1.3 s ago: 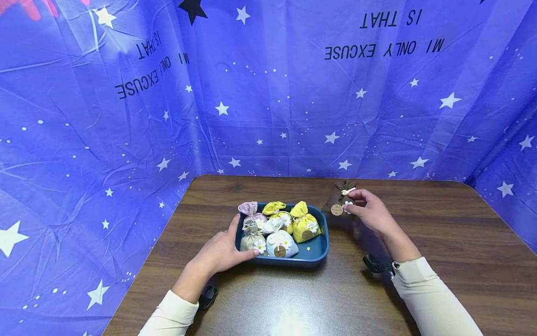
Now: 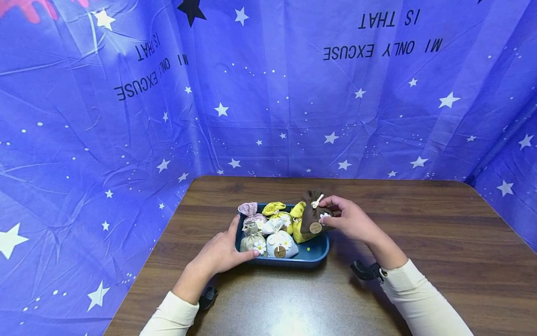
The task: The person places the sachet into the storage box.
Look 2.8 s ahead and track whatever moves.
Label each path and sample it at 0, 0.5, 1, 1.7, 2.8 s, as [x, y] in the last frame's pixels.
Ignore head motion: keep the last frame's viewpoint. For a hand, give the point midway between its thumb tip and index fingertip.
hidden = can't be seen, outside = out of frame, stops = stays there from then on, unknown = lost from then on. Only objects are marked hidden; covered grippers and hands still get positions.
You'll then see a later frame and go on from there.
brown sachet: [313, 217] [307, 222] [302, 228] [299, 234] [301, 240]
right hand: [320, 215] [312, 220] [306, 224] [302, 232] [307, 236]

